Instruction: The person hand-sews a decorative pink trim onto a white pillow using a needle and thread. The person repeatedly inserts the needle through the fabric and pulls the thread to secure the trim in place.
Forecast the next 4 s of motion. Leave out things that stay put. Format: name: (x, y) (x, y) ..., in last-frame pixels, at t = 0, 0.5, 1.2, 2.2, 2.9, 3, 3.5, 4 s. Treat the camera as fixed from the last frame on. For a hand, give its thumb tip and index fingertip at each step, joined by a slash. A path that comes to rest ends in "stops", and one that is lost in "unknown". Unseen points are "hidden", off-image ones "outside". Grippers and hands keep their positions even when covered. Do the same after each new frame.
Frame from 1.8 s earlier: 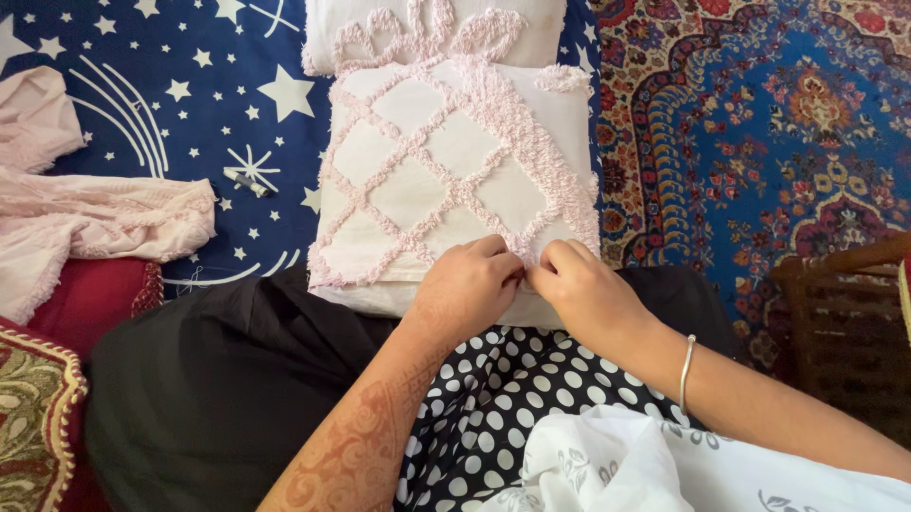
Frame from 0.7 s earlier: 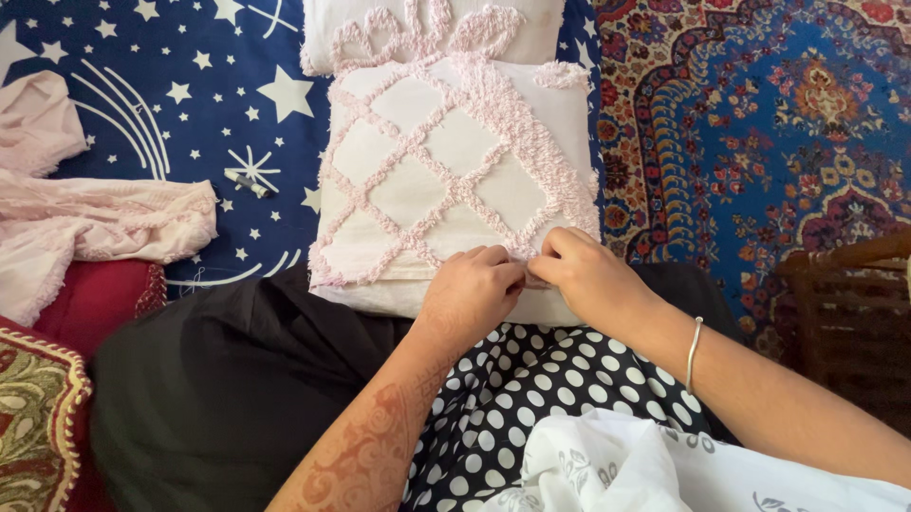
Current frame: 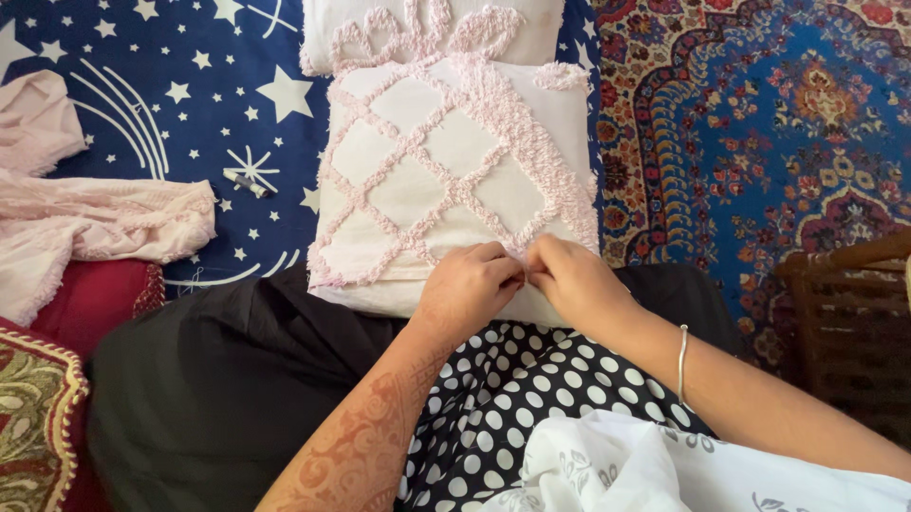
sewing needle with thread: (524, 270) (524, 275) (517, 280) (509, 244) (473, 217) (478, 221) (469, 212) (456, 200)
left hand: (517, 285)/(515, 278) (518, 279)/(518, 271) (509, 283)/(513, 275) (509, 255)/(508, 275) (481, 227)/(487, 250) (485, 230)/(488, 252) (478, 223)/(482, 246) (458, 206)/(462, 230)
right hand: (530, 276)/(539, 263) (530, 288)/(537, 281) (530, 313)/(521, 294) (591, 273)/(584, 262) (617, 305)/(612, 313) (628, 302)/(623, 311) (599, 263)/(592, 272) (573, 282)/(576, 296)

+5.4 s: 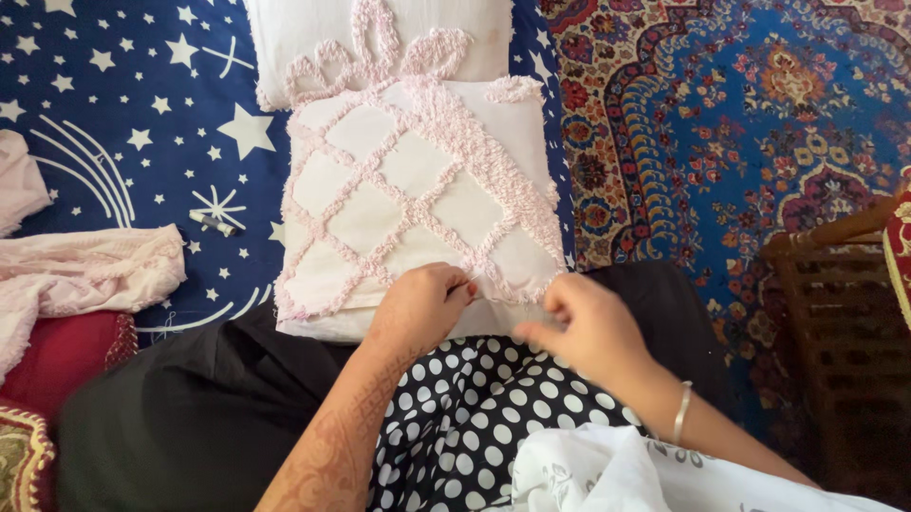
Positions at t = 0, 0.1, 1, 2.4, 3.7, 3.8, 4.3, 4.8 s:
sewing needle with thread: (473, 286) (474, 286) (481, 289) (423, 279) (465, 257) (468, 259) (440, 269) (422, 260)
left hand: (469, 289)/(467, 288) (470, 289)/(468, 287) (479, 291)/(472, 289) (428, 279)/(417, 277) (463, 259)/(453, 266) (468, 264)/(458, 268) (437, 274)/(431, 268) (420, 264)/(412, 263)
right hand: (521, 333)/(556, 315) (518, 336)/(543, 319) (620, 289)/(610, 290) (549, 309)/(569, 276) (564, 311)/(577, 299) (559, 310)/(572, 298) (580, 288)/(583, 281) (578, 299)/(586, 276)

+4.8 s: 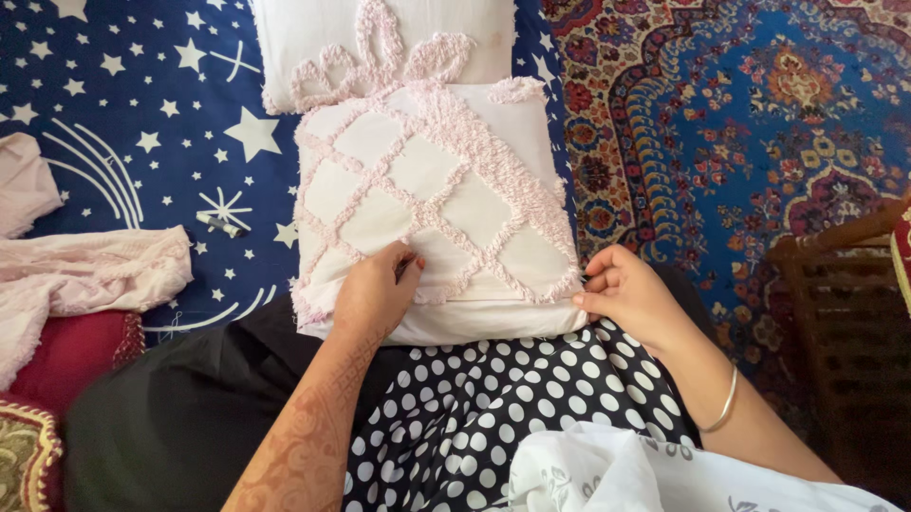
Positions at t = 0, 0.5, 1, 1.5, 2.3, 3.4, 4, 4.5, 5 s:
right hand: (578, 300)/(586, 277) (560, 299)/(561, 293) (557, 297)/(567, 283) (587, 287)/(582, 290) (585, 311)/(584, 301) (631, 289)/(631, 298) (695, 296)/(695, 292) (704, 228)/(719, 202) (654, 247)/(652, 242)

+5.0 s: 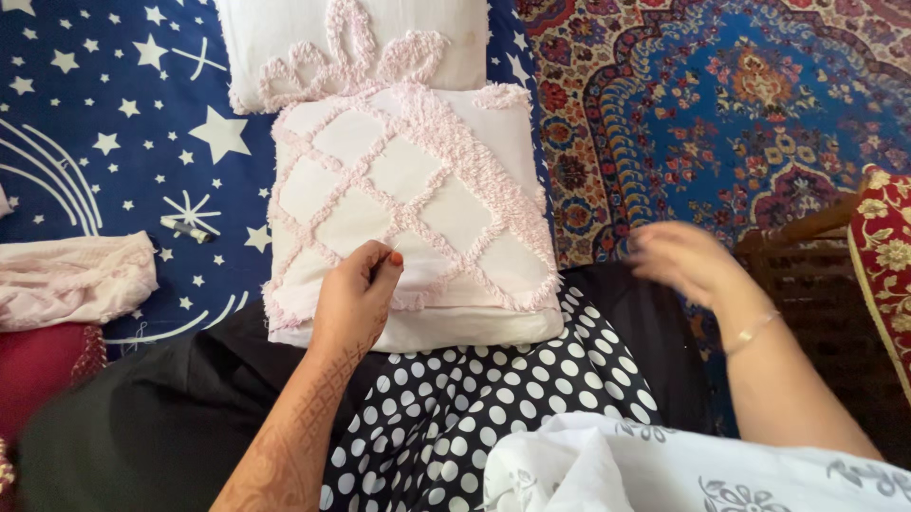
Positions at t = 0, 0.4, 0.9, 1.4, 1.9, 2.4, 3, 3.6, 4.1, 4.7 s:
sewing needle with thread: (397, 255) (401, 256) (410, 257) (478, 285) (485, 287) (626, 185) (729, 156) (779, 166) (746, 181) (733, 192)
left hand: (397, 261)/(397, 269) (401, 264)/(400, 270) (409, 265)/(408, 273) (468, 290)/(479, 298) (489, 311)/(501, 313) (485, 296)/(487, 259) (451, 297)/(456, 265) (439, 294)/(438, 294) (433, 284)/(435, 287) (462, 269)/(462, 265)
right hand: (639, 247)/(637, 241) (656, 236)/(639, 228) (584, 270)/(572, 273) (541, 278)/(519, 267) (504, 281)/(499, 280) (633, 188)/(633, 192) (732, 161)/(742, 179) (791, 163)/(792, 179) (755, 181)/(749, 186) (744, 189)/(738, 196)

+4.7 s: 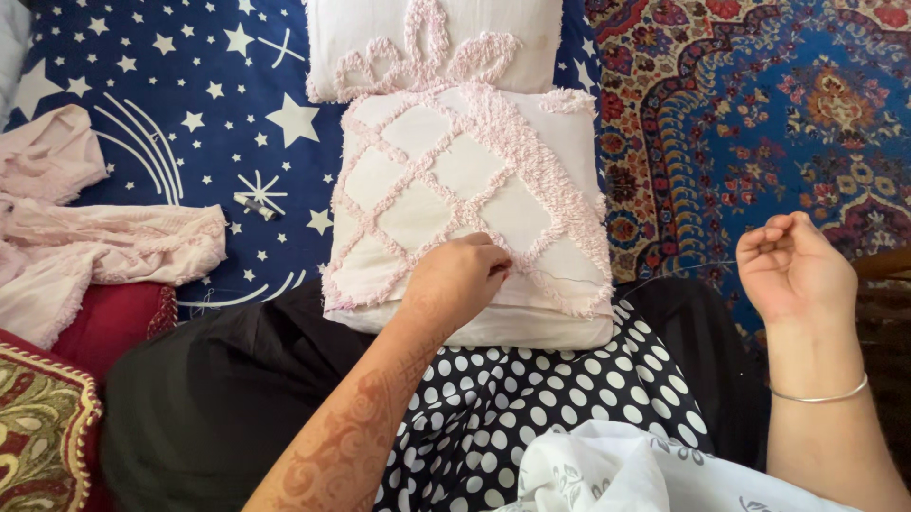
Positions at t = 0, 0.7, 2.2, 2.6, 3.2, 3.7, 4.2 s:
sewing needle with thread: (794, 215) (799, 211) (831, 231) (826, 233) (842, 235) (521, 256) (526, 276)
left hand: (504, 270)/(504, 266) (502, 275)/(508, 268) (464, 256)/(463, 250) (457, 256)/(458, 250) (445, 257)/(452, 253) (484, 278)/(492, 273) (484, 280)/(492, 274)
right hand: (804, 212)/(796, 219) (810, 208)/(803, 212) (847, 221)/(831, 225) (848, 225)/(826, 224) (854, 234)/(846, 228) (539, 268)/(519, 252) (538, 278)/(531, 273)

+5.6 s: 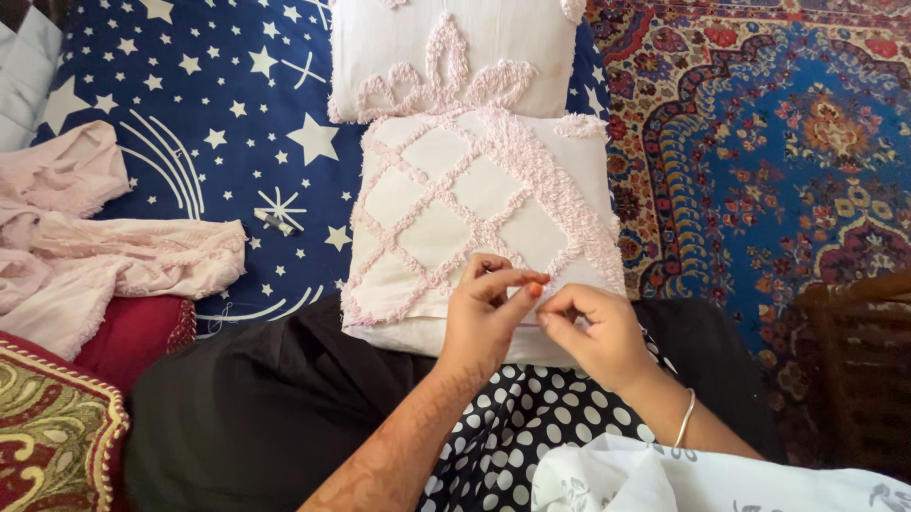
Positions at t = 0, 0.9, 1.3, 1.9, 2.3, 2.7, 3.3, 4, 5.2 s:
white pillow with pink lattice trim: (484, 235) (484, 235) (484, 235) (484, 235) (484, 235) (484, 235) (466, 244) (425, 230) (425, 230)
sewing needle with thread: (541, 300) (546, 317) (546, 311) (543, 307) (575, 283) (595, 278) (700, 240) (640, 224) outside
left hand: (539, 292)/(542, 280) (539, 323)/(521, 316) (547, 322)/(523, 307) (539, 320)/(523, 315) (544, 319)/(527, 306) (522, 312)/(517, 261) (369, 206)/(345, 213) (617, 230)/(608, 187) (571, 239)/(580, 255)
right hand: (548, 317)/(549, 315) (554, 312)/(554, 308) (559, 307)/(550, 305) (554, 307)/(548, 302) (578, 286)/(577, 285) (602, 279)/(602, 277) (708, 236)/(705, 231) (672, 235)/(651, 221) outside

